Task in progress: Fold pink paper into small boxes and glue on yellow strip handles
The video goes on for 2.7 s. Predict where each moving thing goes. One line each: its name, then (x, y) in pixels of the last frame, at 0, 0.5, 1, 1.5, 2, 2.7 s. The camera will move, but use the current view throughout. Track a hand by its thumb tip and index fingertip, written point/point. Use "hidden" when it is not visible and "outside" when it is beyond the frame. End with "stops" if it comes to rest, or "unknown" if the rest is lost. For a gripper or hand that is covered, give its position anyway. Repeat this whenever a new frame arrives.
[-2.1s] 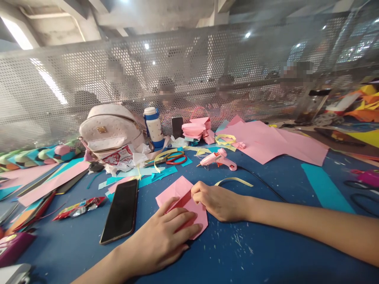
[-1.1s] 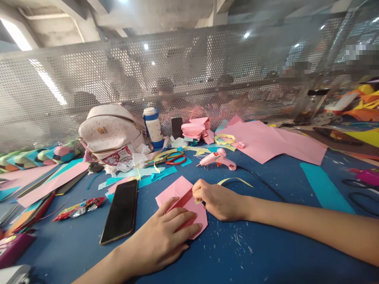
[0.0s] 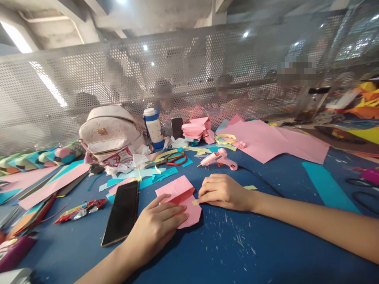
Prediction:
yellow paper strip: (249, 188) (248, 187) (242, 185) (241, 185) (244, 185) (246, 193)
left hand: (177, 221)/(191, 217) (177, 221)/(192, 217) (171, 218)/(193, 211) (171, 219)/(191, 212) (173, 222)/(192, 216) (170, 212)/(186, 212)
right hand: (204, 201)/(197, 203) (204, 201)/(195, 203) (198, 201)/(196, 203) (199, 202)/(196, 202) (198, 205)/(196, 204) (199, 215)/(196, 204)

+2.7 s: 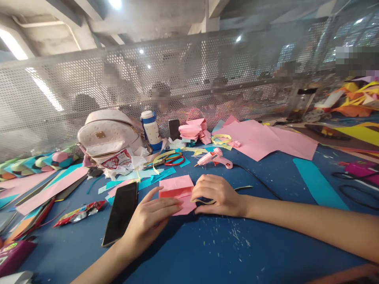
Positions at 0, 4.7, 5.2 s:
yellow paper strip: (239, 189) (230, 181) (232, 183)
right hand: (196, 211)/(193, 201) (207, 205)/(205, 209) (207, 207)/(207, 212)

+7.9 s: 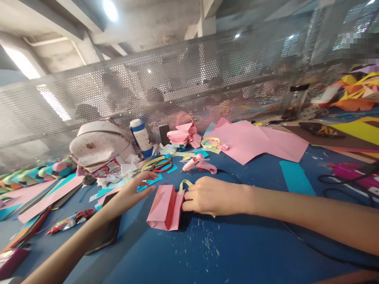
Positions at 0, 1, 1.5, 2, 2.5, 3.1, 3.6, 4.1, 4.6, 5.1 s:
pink paper box: (166, 208) (170, 217) (143, 230) (142, 242) (150, 216) (149, 208) (151, 214) (152, 218) (158, 238) (155, 239)
yellow paper strip: (187, 183) (177, 181) (171, 188) (165, 196) (172, 187) (180, 182) (172, 193) (172, 191) (164, 205) (164, 198)
left hand: (155, 185)/(159, 178) (164, 189)/(167, 181) (146, 198)/(148, 198) (139, 205)/(145, 203) (146, 190)/(147, 191) (147, 180)/(147, 184) (150, 187)/(152, 187) (153, 195)/(160, 197) (161, 202)/(161, 205) (160, 204)/(157, 205)
right hand: (193, 207)/(189, 209) (185, 189)/(189, 195) (167, 197)/(159, 185) (165, 214)/(157, 184) (166, 192)/(166, 186) (171, 193)/(172, 192) (166, 194)/(179, 197) (165, 195)/(170, 199) (160, 201)/(166, 206) (161, 202)/(161, 197)

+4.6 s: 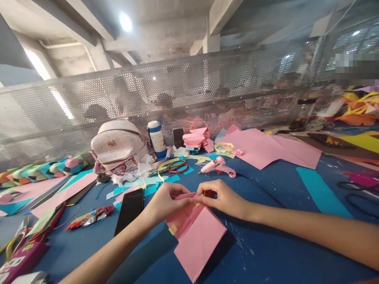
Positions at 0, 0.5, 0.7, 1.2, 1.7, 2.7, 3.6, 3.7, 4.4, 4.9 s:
pink paper box: (195, 234) (194, 235) (192, 227) (196, 229) (197, 237) (197, 229) (193, 222) (193, 220) (190, 215) (191, 214)
yellow paper strip: (198, 203) (198, 196) (194, 193) (194, 196) (175, 233) (197, 195) (171, 221) (171, 221) (170, 218) (170, 217)
pink hot glue gun: (217, 166) (217, 166) (217, 166) (217, 166) (217, 166) (217, 166) (217, 166) (217, 166) (223, 168) (218, 179)
left hand: (195, 200)/(192, 203) (195, 201)/(190, 203) (194, 196)/(188, 201) (197, 196)/(188, 203) (195, 202)/(192, 208) (193, 196)/(191, 200) (191, 194)/(188, 197) (190, 192)/(187, 196) (186, 190)/(184, 191) (186, 190)/(183, 193)
right hand: (194, 198)/(198, 204) (196, 199)/(194, 195) (196, 191)/(197, 183) (197, 196)/(196, 196) (198, 201)/(203, 206) (197, 200)/(197, 191) (228, 158)/(234, 165) (229, 162)/(231, 159) (226, 176)/(222, 173) (221, 187)/(221, 184)

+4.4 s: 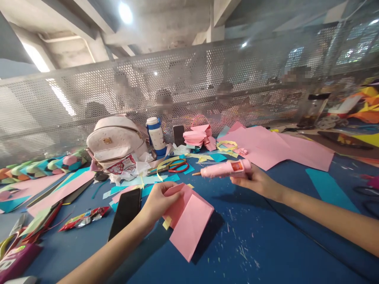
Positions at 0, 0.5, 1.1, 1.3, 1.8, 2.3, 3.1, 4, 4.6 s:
pink hot glue gun: (226, 170) (220, 182) (219, 183) (219, 183) stops
right hand: (229, 178)/(224, 175) (224, 190)/(223, 187) (223, 191)/(221, 189) (223, 191)/(223, 188) (224, 192)/(230, 190) (224, 191)/(231, 190) (224, 189)/(231, 188) (225, 190)/(225, 187) (225, 191)/(229, 190)

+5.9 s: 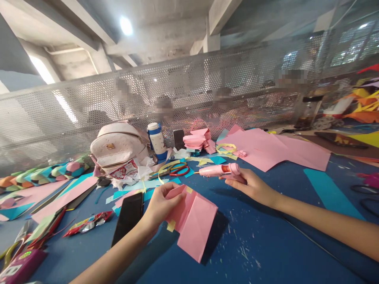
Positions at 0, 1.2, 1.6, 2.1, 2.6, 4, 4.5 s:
pink paper box: (194, 220) (194, 220) (195, 224) (195, 223) (197, 227) (196, 226) (189, 215)
yellow paper strip: (171, 226) (172, 225) (172, 227) (172, 227) (173, 230) (172, 229) (193, 190)
pink hot glue gun: (223, 170) (221, 184) (222, 184) (222, 182) (221, 186) (223, 183) (227, 157)
left hand: (189, 191)/(184, 195) (189, 191)/(184, 196) (190, 192)/(185, 196) (190, 194)/(185, 196) (192, 194)/(184, 202) (192, 194)/(185, 201) (178, 192)/(187, 191)
right hand: (224, 180)/(218, 174) (224, 193)/(221, 190) (225, 192)/(223, 189) (225, 191)/(223, 189) (225, 194)/(222, 191) (226, 192)/(223, 189) (228, 166)/(228, 170)

